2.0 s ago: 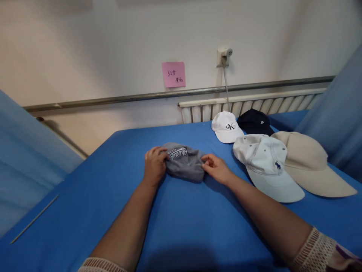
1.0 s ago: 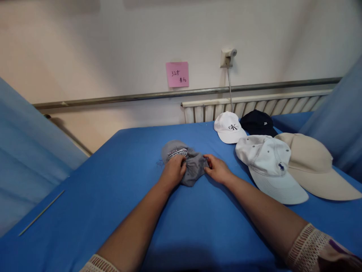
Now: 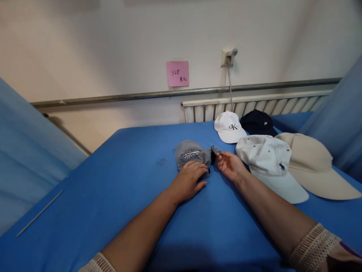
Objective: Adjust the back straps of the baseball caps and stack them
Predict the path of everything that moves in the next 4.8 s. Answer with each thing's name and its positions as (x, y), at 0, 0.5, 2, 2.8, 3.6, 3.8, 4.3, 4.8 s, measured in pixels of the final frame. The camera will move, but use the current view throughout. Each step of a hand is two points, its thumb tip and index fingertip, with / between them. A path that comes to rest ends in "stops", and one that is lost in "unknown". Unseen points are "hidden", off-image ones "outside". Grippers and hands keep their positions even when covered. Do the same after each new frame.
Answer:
gray baseball cap with white lettering: (193, 157) (196, 163) (193, 166) (193, 168) (193, 171) stops
left hand: (206, 183)/(209, 172) (189, 159)/(188, 162) (183, 162)/(183, 147) (182, 158)/(183, 149) (191, 158)/(192, 161) (192, 161)/(191, 158) (194, 163)/(196, 163) (199, 165)/(199, 168)
right hand: (220, 153)/(220, 151) (220, 150)/(223, 152) (207, 159)/(205, 159) (208, 158)/(207, 159) (205, 161)/(208, 162) (205, 161)/(207, 160) (204, 163)/(202, 158) (206, 161)/(205, 154)

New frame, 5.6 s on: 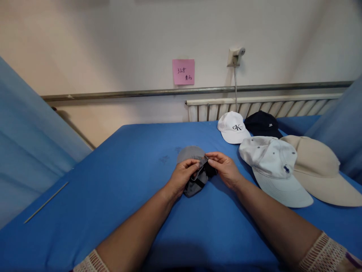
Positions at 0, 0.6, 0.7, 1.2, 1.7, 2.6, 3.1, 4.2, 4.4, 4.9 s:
left hand: (202, 163)/(202, 166) (203, 164)/(202, 168) (202, 164)/(201, 168) (201, 164)/(199, 170) (203, 166)/(201, 171) (207, 171)/(205, 163) (205, 172)/(205, 166) (204, 167)/(199, 162) (204, 167)/(199, 161) (200, 164)/(200, 161)
right hand: (208, 161)/(207, 156) (209, 164)/(206, 158) (208, 165)/(206, 158) (204, 169)/(204, 160) (205, 169)/(204, 161) (205, 170)/(206, 165) (208, 162)/(209, 166) (204, 167)/(202, 161) stops

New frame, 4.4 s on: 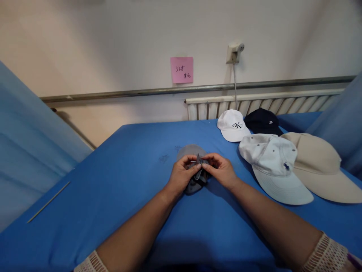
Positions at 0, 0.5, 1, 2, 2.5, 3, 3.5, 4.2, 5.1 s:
left hand: (203, 166)/(198, 160) (199, 163)/(199, 160) (200, 163)/(198, 165) (199, 164)/(195, 167) (199, 161)/(194, 160) (199, 162)/(196, 163) (198, 162)/(195, 164) (201, 165)/(197, 167) (203, 167)/(199, 171)

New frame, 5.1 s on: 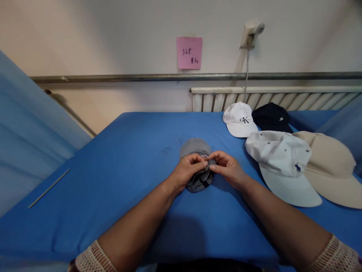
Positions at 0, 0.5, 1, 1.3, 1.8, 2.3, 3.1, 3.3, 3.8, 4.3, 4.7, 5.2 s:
gray baseball cap with white lettering: (198, 165) (199, 164) (199, 165) (199, 163) (199, 164) (199, 164) (202, 165) (203, 168) (205, 172) (205, 173) (205, 169) (202, 170)
left hand: (209, 163)/(204, 166) (209, 161)/(208, 155) (212, 164)/(207, 160) (215, 168)/(209, 159) (210, 166)/(209, 161) (211, 167)/(211, 160) (228, 208)/(233, 200) (229, 210)/(233, 203) (205, 183)/(208, 176) (199, 154)/(198, 150) (202, 159)/(202, 153) (193, 155)/(197, 147)
right hand: (210, 168)/(209, 159) (210, 163)/(213, 157) (212, 159)/(213, 158) (212, 157)/(214, 158) (216, 155)/(217, 156) (215, 156)/(217, 157) (215, 151)/(217, 154) (213, 154)/(214, 156) (213, 155)/(214, 157) (219, 152)/(218, 150) (213, 161)/(211, 161) (223, 151)/(222, 151)

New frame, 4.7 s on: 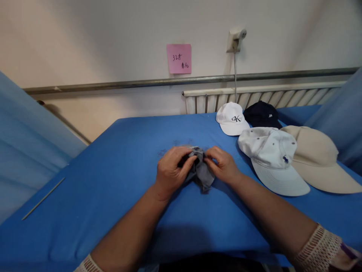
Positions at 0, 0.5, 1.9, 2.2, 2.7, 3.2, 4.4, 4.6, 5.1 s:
gray baseball cap with white lettering: (198, 168) (195, 169) (192, 166) (195, 166) (198, 174) stops
left hand: (194, 158)/(193, 152) (186, 155)/(190, 148) (191, 151)/(193, 146) (190, 152)/(189, 145) (195, 157)/(199, 153) (198, 160)/(201, 156) (191, 162)/(198, 157) (193, 174)/(200, 166) (194, 170)/(195, 171)
right hand: (206, 160)/(204, 160) (215, 150)/(214, 150) (199, 163)/(199, 164) (204, 165)/(208, 171) (207, 164)/(210, 163) (216, 149)/(222, 154) (208, 161)/(208, 162) (208, 164)/(207, 165) (208, 165)/(208, 166)

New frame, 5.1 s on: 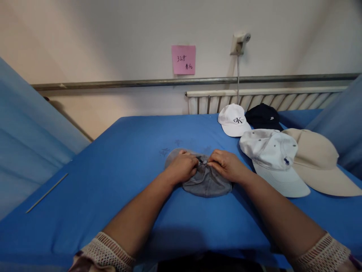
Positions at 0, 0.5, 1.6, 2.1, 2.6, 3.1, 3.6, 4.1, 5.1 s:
gray baseball cap with white lettering: (202, 174) (212, 187) (209, 190) (203, 181) (198, 189) (198, 179) stops
left hand: (196, 168)/(196, 170) (201, 167)/(203, 171) (210, 158)/(211, 148) (197, 151)/(199, 146) (202, 154)/(204, 151) (194, 148)/(195, 145) (193, 146)/(193, 144) (194, 147)/(195, 145) (190, 147)/(192, 144)
right hand: (210, 164)/(210, 165) (223, 147)/(216, 146) (214, 152)/(209, 150) (211, 158)/(206, 158) (202, 170)/(200, 170) (219, 149)/(217, 148) (208, 158)/(205, 152) (203, 154)/(205, 146) (205, 154)/(206, 157)

